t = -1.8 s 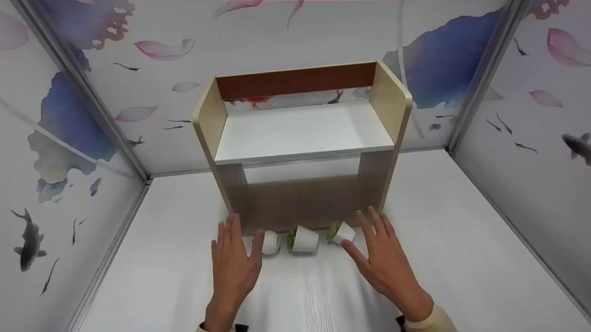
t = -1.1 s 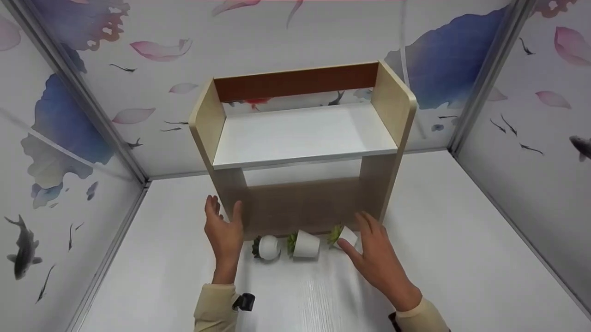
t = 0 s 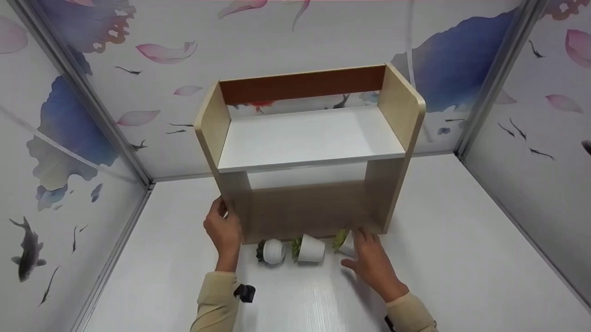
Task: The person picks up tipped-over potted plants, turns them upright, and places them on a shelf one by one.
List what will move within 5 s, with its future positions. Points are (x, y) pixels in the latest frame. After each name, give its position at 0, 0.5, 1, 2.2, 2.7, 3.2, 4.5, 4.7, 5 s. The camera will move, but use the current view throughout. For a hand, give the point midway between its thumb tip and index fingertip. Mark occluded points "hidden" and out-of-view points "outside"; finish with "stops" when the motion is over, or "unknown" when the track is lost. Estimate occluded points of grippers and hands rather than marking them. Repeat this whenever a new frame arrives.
yellow-green succulent in square white pot: (345, 242) (345, 242) (343, 242) (346, 249) (352, 250) (353, 252) (353, 249) (355, 241) (358, 231)
right hand: (351, 244) (350, 242) (350, 238) (352, 247) (358, 251) (354, 251) (355, 248) (356, 241) (359, 232)

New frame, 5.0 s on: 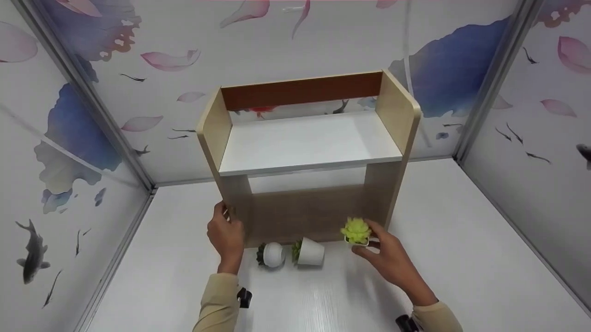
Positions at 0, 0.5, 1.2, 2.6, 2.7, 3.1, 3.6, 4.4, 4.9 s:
yellow-green succulent in square white pot: (356, 233) (360, 221) (371, 182) (367, 132) stops
right hand: (358, 234) (362, 223) (377, 185) (373, 130) (373, 130) (370, 132) (370, 130) (379, 125) (374, 127)

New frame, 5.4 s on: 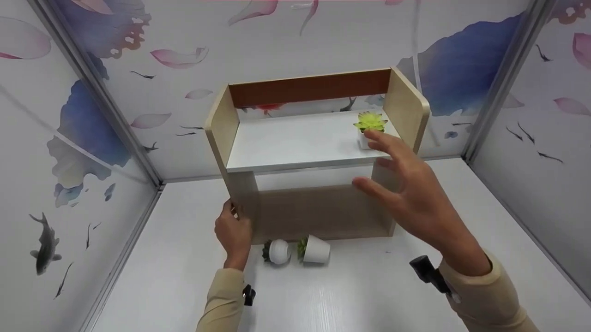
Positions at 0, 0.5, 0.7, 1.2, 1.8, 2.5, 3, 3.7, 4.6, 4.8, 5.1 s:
green succulent in tapered white pot: (314, 249) (314, 249) (314, 249) (314, 249) (314, 249) (314, 249) (309, 249) (309, 248) (313, 248) (317, 249) (325, 252)
right hand: (364, 155) (344, 197) (337, 206) (326, 221) (323, 235) (313, 244) (314, 247) (314, 248) (319, 248) (323, 250) (328, 253)

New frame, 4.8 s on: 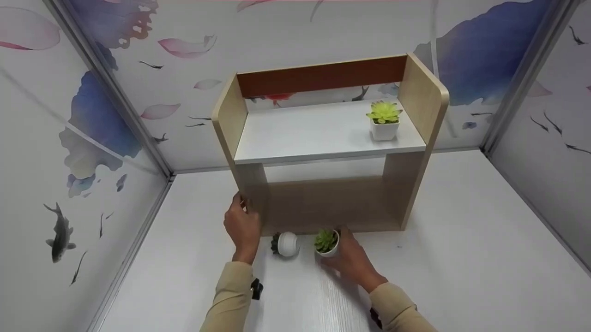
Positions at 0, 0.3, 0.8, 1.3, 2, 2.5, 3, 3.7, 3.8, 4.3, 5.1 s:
green succulent in tapered white pot: (327, 243) (335, 246) (338, 248) (339, 247) (342, 239) (342, 218) (346, 171) (343, 113) (341, 110) (336, 112) (329, 122)
right hand: (333, 243) (337, 247) (341, 248) (339, 247) (342, 240) (343, 218) (348, 173) (344, 115) (342, 111) (338, 114) (332, 121)

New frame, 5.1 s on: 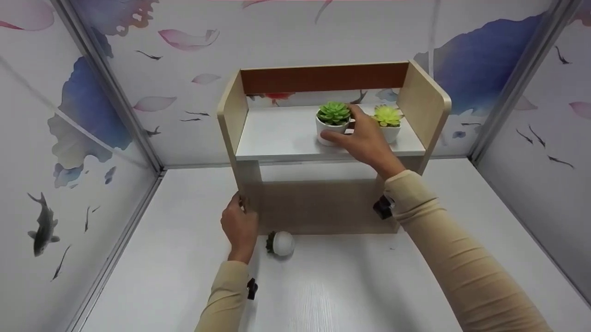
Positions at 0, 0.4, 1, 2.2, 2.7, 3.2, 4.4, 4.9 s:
right hand: (336, 122) (335, 128) (335, 134) (339, 152) (309, 192) (288, 217) (277, 241) (280, 240)

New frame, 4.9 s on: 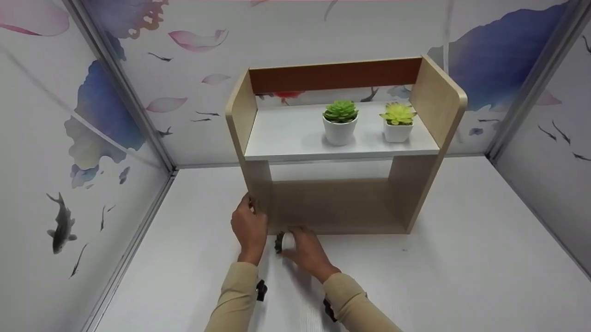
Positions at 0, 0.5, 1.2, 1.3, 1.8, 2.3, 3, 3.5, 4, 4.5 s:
dark green succulent in round white pot: (286, 242) (291, 240) (305, 247) (306, 248) (306, 248) (309, 244) (307, 186) (289, 135) (281, 113) (280, 117)
right hand: (290, 240) (297, 240) (308, 247) (309, 246) (309, 245) (311, 242) (312, 187) (296, 137) (285, 115) (283, 118)

